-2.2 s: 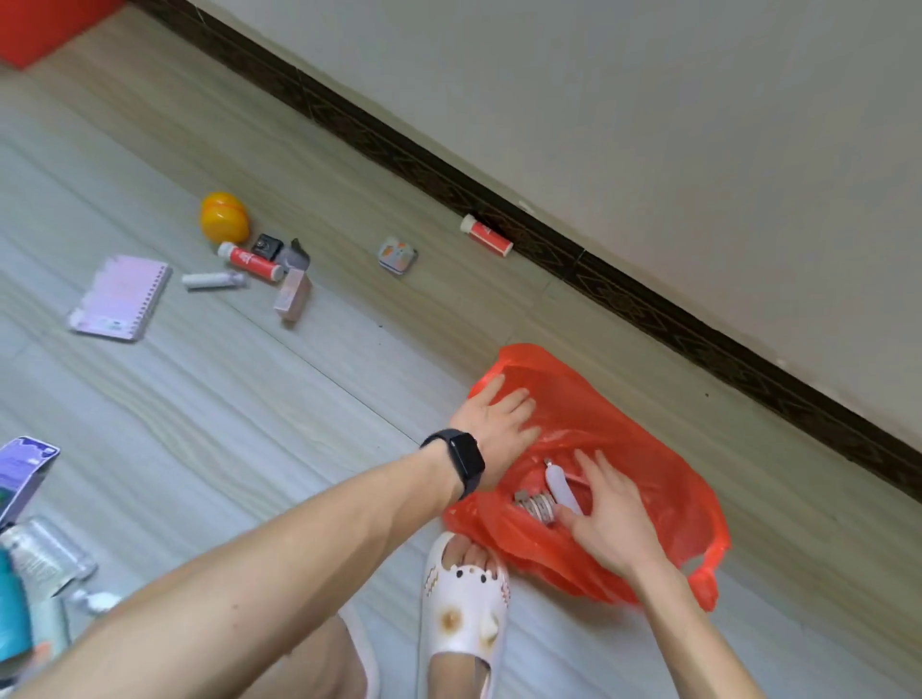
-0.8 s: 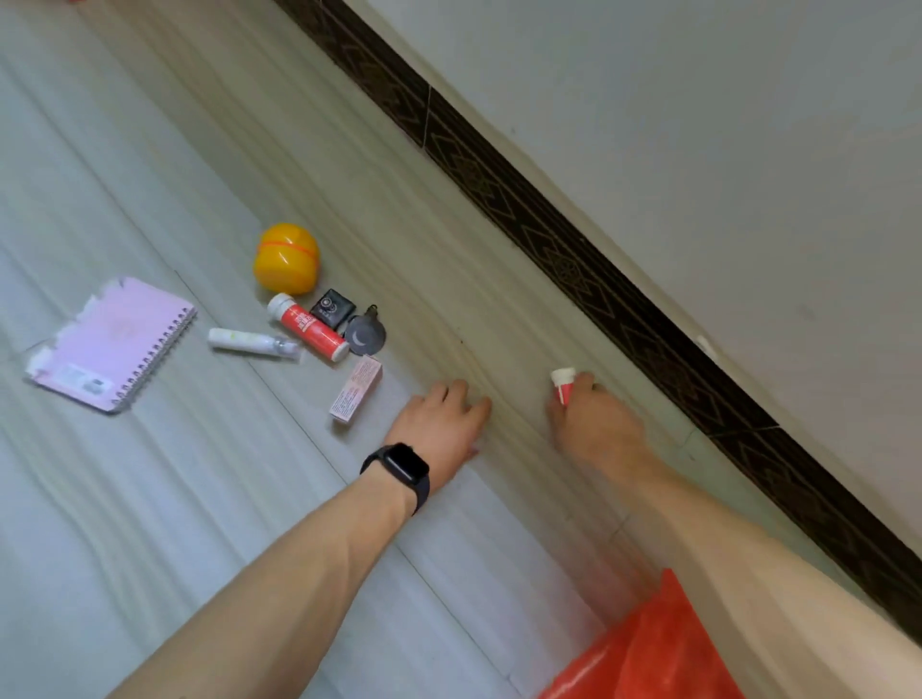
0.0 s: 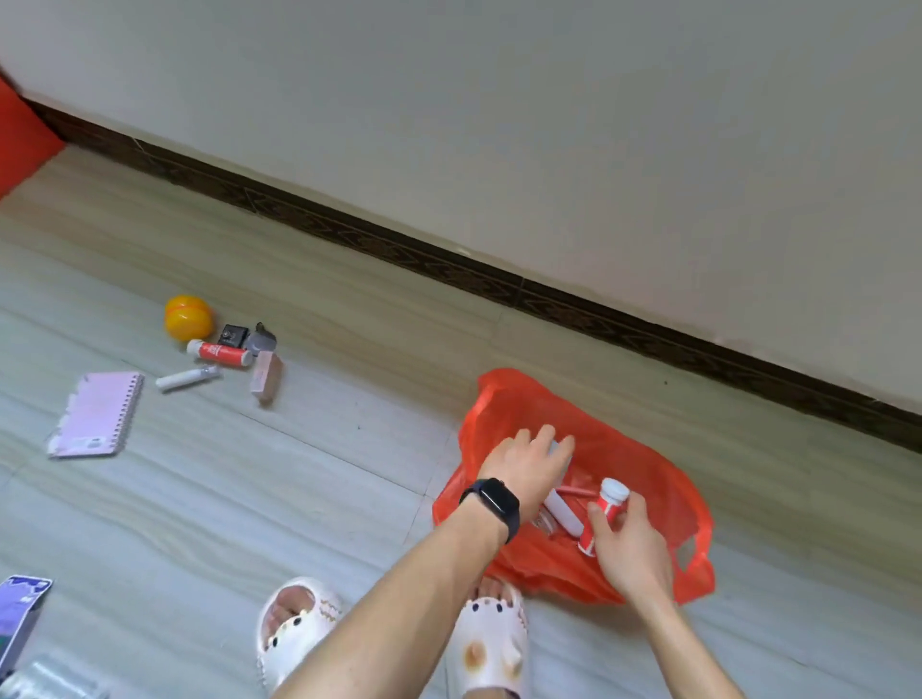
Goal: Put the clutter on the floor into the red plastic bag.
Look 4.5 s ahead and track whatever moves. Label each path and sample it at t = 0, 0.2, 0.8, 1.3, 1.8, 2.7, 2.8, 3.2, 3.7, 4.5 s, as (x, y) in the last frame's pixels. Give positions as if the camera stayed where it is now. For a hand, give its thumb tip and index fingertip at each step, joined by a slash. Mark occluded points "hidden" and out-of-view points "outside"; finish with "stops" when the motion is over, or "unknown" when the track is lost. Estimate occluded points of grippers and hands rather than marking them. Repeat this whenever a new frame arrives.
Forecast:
red tube with white cap: (602, 516) (592, 541) stops
small grey square case: (555, 450) hidden hidden hidden hidden hidden hidden (518, 516) hidden hidden
red tube with white cap: hidden hidden hidden outside outside (89, 445) (203, 424) (507, 494) (598, 500) hidden
small white spray bottle: outside outside outside outside outside (275, 340) (439, 364) (570, 511) stops
left hand: (534, 475)/(560, 439) (514, 505)/(536, 465) outside outside outside (79, 483)/(71, 462) (187, 456)/(174, 436) (496, 507)/(474, 488) (521, 500)/(508, 480) (337, 507)/(343, 433)
right hand: (593, 506)/(616, 509) (574, 535)/(620, 499) (180, 546)/(152, 461) outside outside (254, 394)/(241, 348) (415, 408)/(427, 368) (587, 522)/(580, 513) (604, 481)/(608, 478) (475, 474)/(459, 430)

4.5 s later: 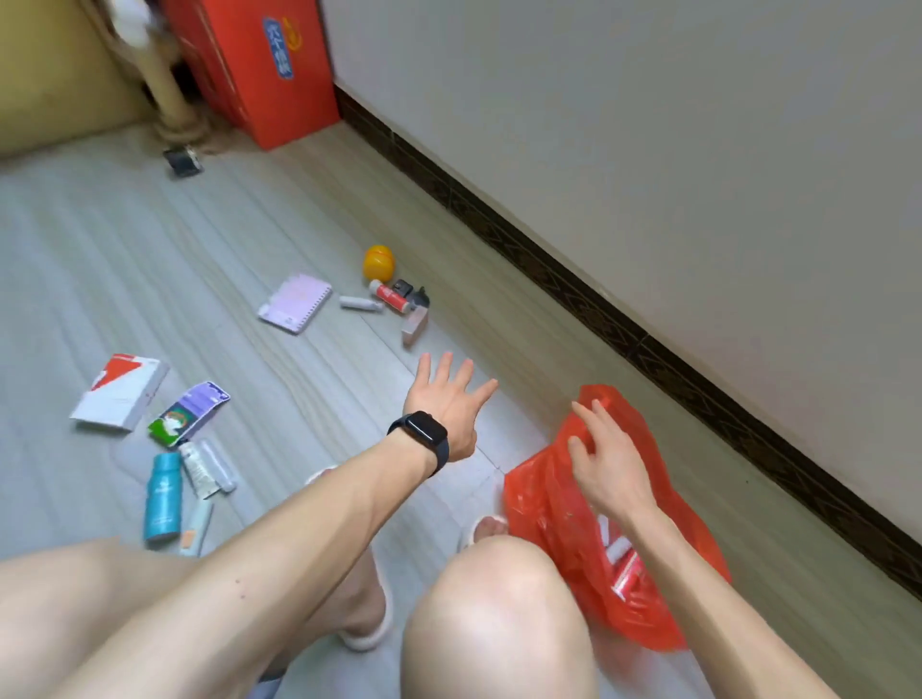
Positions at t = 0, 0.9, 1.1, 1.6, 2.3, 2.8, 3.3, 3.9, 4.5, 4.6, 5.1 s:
black squeeze tube: (194, 648) (194, 648) (194, 648) (190, 628) (262, 384) (517, 393) (582, 506) (602, 470) stops
pale green tapered case: (196, 529) (196, 529) (196, 529) (179, 550) (317, 346) (661, 528) (630, 500) stops
left hand: (469, 416)/(491, 370) (58, 612)/(40, 588) (154, 635)/(137, 618) (187, 636)/(177, 629) (262, 400)/(256, 386) (511, 399)/(507, 378) (578, 519)/(576, 500) (549, 492)/(577, 467) (283, 360)/(287, 313) (189, 356)/(191, 301) (45, 553)/(33, 513)
right hand: (573, 443)/(570, 409) (108, 490)/(81, 454) (156, 523)/(138, 499) (200, 545)/(172, 542) (331, 362)/(341, 350) (667, 544)/(654, 560) (623, 511)/(609, 509) (617, 504)/(631, 489) (427, 373)/(413, 350) (355, 372)/(341, 349) (198, 481)/(189, 460)

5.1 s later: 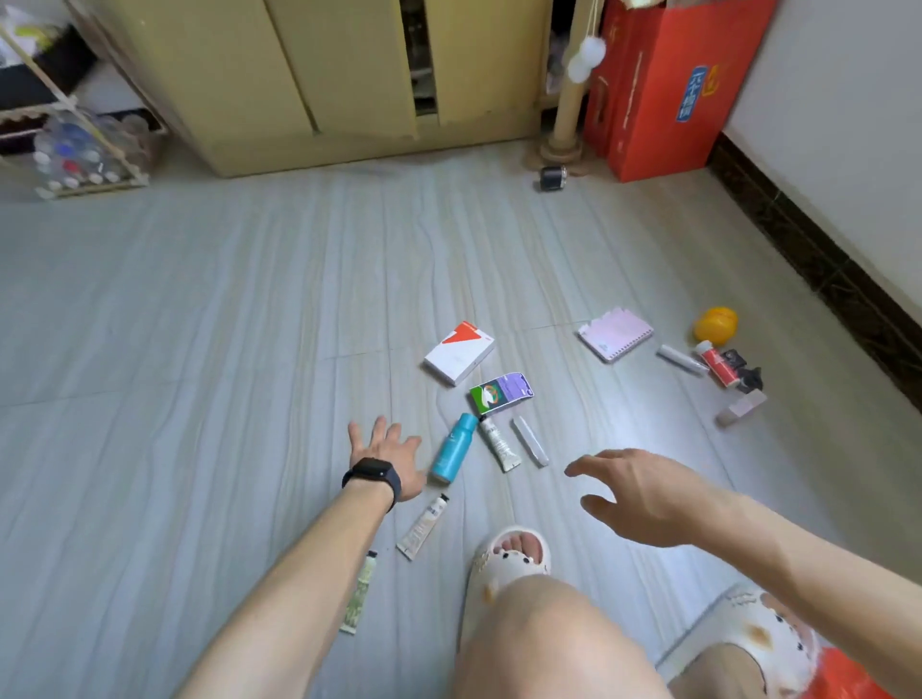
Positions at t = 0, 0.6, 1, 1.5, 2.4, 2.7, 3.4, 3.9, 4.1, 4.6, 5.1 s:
beige hand cream tube: (422, 526) (434, 514) (440, 522) (531, 443) outside outside outside hidden hidden hidden hidden
slim clear plastic case: (530, 441) (528, 440) (577, 475) (701, 436) outside outside stops
white hand cream tube: (498, 444) (498, 444) (498, 444) (498, 444) (498, 444) (498, 444) (498, 444) (498, 444) (498, 444) (498, 444) (521, 444)
left hand: (420, 468)/(414, 431) (436, 531)/(419, 524) (440, 533)/(419, 524) (520, 457)/(507, 453) outside outside (918, 695)/outside (642, 387)/(628, 364) (474, 430)/(464, 409) (384, 589)/(372, 552) (413, 486)/(414, 466)
right hand: (581, 491)/(563, 462) (520, 469)/(514, 434) (576, 492)/(566, 490) (693, 432)/(709, 436) outside outside outside (860, 462)/(834, 435) (696, 447)/(679, 420) (513, 500)/(508, 486) (527, 462)/(521, 443)

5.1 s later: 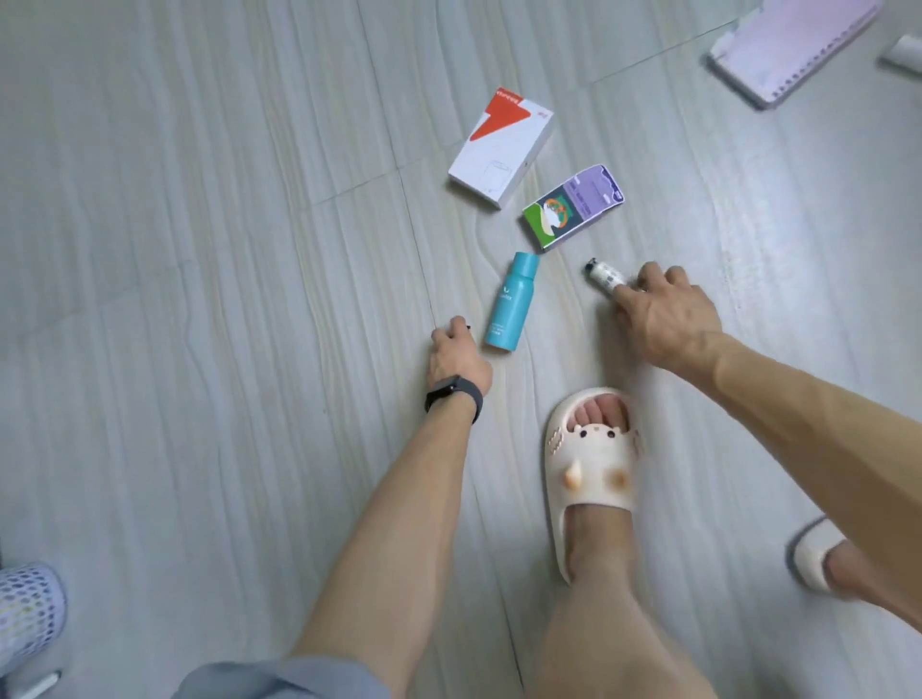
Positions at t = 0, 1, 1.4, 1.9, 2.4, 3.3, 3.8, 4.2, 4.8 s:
white hand cream tube: (611, 280) hidden outside hidden hidden hidden hidden hidden hidden
pink spiral notebook: (792, 39) (792, 39) (792, 39) (792, 39) (792, 39) (792, 39) (792, 39) (803, 33) (744, 280)

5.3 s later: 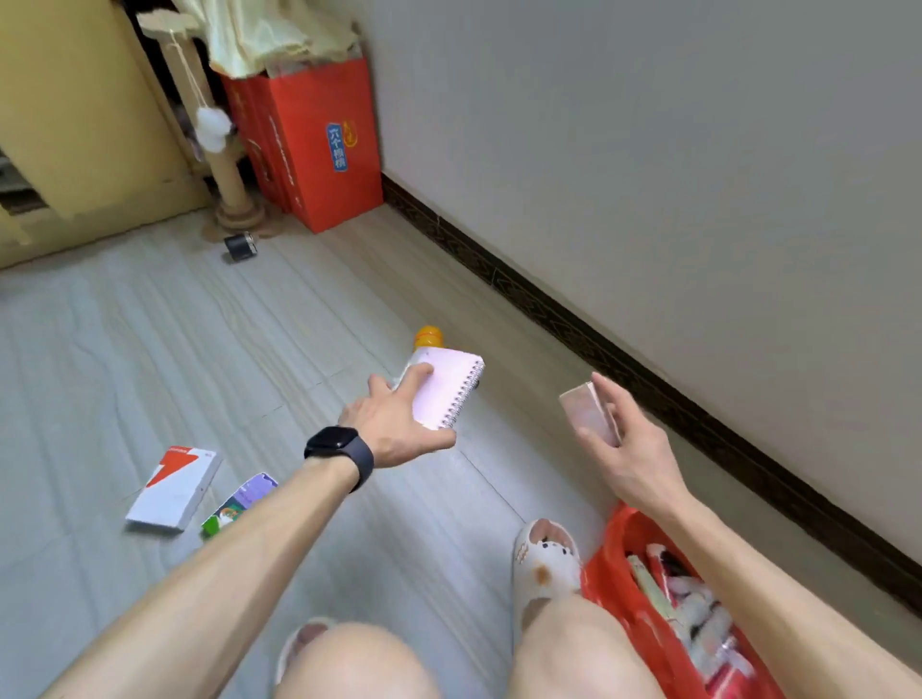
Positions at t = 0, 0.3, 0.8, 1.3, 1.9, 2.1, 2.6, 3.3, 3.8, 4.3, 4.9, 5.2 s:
pink spiral notebook: (439, 386) (558, 378) (624, 525) (725, 624) (685, 550) hidden hidden hidden hidden (681, 554) stops
small pink box: (589, 415) (724, 586) (646, 554) stops
small white spray bottle: (417, 383) (417, 383) (417, 383) (417, 383) (417, 383) (417, 383) (417, 383) (417, 383) (413, 418) (379, 423) (582, 421) (662, 521)
red tube with white cap: (444, 376) (444, 376) (444, 376) (444, 376) (444, 376) (444, 376) (444, 376) (444, 376) (444, 408) (459, 398) (744, 516) (784, 608)
small black square item: (455, 367) (455, 367) (455, 367) (455, 367) (455, 367) (455, 367) (455, 367) (455, 367) (462, 393) hidden hidden hidden
dark grey round item with tab: (473, 378) (473, 378) (473, 378) (473, 378) (473, 378) (473, 378) (473, 378) (473, 378) (477, 399) (483, 430) (774, 577) (772, 607)
left hand: (452, 433)/(430, 368) (565, 428)/(548, 355) (617, 579)/(612, 504) (664, 568)/(653, 522) (619, 541)/(634, 511) (572, 503)/(575, 478) (337, 421)/(336, 378) (405, 416)/(403, 380) (387, 432)/(393, 429) (372, 424)/(370, 423) (581, 429)/(575, 414) (663, 523)/(655, 513)
right hand: (582, 431)/(590, 376) (715, 602)/(740, 568) (698, 550)/(698, 563) (758, 646)/(749, 646) (676, 583)/(675, 561) (654, 540)/(648, 515) (489, 403)/(477, 364) (454, 395)/(462, 371) (462, 422)/(466, 412) (476, 427)/(487, 413) (739, 550)/(728, 548) (780, 646)/(768, 653)

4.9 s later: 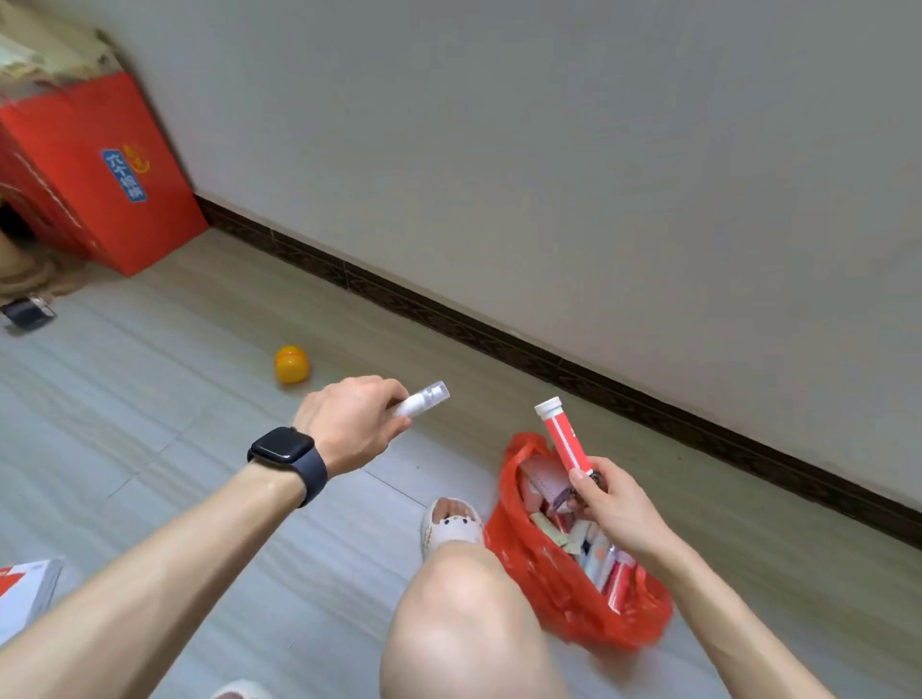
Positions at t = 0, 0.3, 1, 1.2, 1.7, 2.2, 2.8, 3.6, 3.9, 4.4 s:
small white spray bottle: (419, 401) (521, 465) (553, 529) (532, 520) stops
red tube with white cap: (566, 440) (639, 487) (601, 460) (626, 462) stops
dark grey round item with tab: (596, 481) (609, 505) (632, 548) (612, 593) stops
teal bottle: outside outside outside outside outside outside outside (153, 501) (289, 384) (498, 440)
purple and green box: (111, 606) (111, 606) (111, 606) (111, 606) (111, 606) (111, 606) (105, 603) (288, 416) (490, 373) (597, 520)
left hand: (413, 409)/(407, 397) (515, 468)/(510, 461) (525, 511)/(550, 478) (493, 501)/(522, 454) (146, 478)/(115, 414) outside outside/(40, 692) (164, 509)/(124, 467) (299, 401)/(285, 333) (500, 459)/(516, 398)
right hand: (572, 468)/(566, 470) (629, 532)/(623, 542) (616, 550)/(624, 537) (583, 520)/(584, 505) (279, 426)/(257, 397) (103, 608)/(70, 576) (105, 634)/(51, 615) (273, 442)/(261, 406) (489, 394)/(487, 374) (600, 538)/(601, 545)

